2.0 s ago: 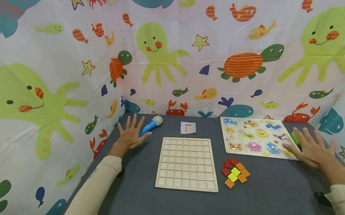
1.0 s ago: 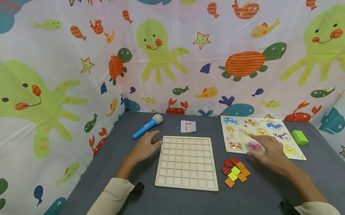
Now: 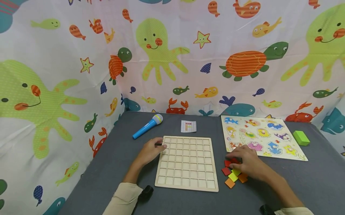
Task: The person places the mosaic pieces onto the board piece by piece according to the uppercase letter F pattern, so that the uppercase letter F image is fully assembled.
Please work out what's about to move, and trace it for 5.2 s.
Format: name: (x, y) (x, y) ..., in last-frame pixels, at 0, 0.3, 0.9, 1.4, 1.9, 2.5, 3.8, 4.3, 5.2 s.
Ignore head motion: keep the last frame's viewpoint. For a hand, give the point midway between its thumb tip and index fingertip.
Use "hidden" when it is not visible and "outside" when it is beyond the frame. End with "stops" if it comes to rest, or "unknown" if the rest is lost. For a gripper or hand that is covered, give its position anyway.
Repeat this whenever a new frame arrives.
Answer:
red square mosaic tile: (227, 163) (227, 163) (225, 161) (221, 156) (213, 152) (203, 149) (184, 144) (181, 144) (179, 145)
right hand: (227, 161) (226, 163) (224, 162) (220, 156) (213, 152) (203, 149) (185, 144) (183, 145) (181, 145)

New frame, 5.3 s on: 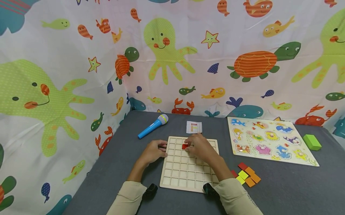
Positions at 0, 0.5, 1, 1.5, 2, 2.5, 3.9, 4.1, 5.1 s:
red square mosaic tile: (234, 173) (234, 173) (234, 173) (234, 173) (234, 173) (234, 173) (232, 171) (232, 171) (226, 169)
right hand: (186, 146) (188, 147) (197, 150) (207, 154) (217, 159) (225, 164) (229, 169) (230, 171) (224, 168)

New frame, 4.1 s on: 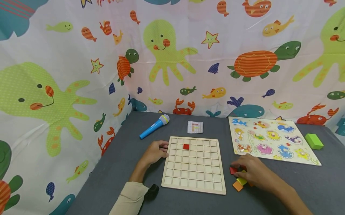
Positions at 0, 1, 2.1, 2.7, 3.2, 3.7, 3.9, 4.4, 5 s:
red square mosaic tile: (233, 170) (227, 168) (207, 159) (198, 155) (194, 150) (193, 147) stops
right hand: (232, 170) (225, 168) (207, 159) (198, 155) (194, 151) (193, 147) stops

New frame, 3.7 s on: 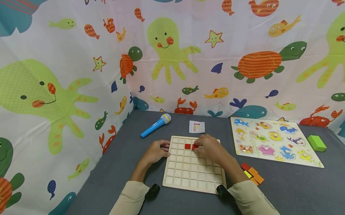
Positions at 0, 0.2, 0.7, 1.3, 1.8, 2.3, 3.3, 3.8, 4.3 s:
right hand: (195, 147) (195, 147) (195, 146) (196, 146) (202, 147) (214, 149) (238, 158) (242, 162) (239, 163)

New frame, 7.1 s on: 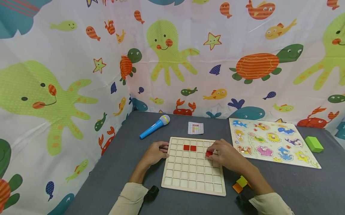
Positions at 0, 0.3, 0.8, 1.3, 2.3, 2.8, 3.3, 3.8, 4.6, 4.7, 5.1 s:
red square mosaic tile: (209, 153) (205, 150) (202, 149) stops
right hand: (208, 154) (205, 150) (202, 147) (200, 147) (204, 149) (213, 152) (226, 156) (236, 162) (251, 166) (252, 166) (253, 168)

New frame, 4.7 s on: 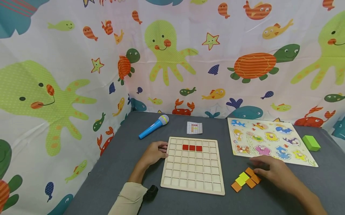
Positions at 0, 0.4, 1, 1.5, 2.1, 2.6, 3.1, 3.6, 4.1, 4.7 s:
orange square mosaic tile: (250, 171) (250, 171) (251, 173) (252, 172) (249, 170) (240, 165) (226, 160) (212, 156) (201, 154) (191, 153)
right hand: (251, 165) (251, 167) (246, 170) (249, 171) (246, 169) (237, 165) (224, 160) (211, 156) (201, 152) (192, 152)

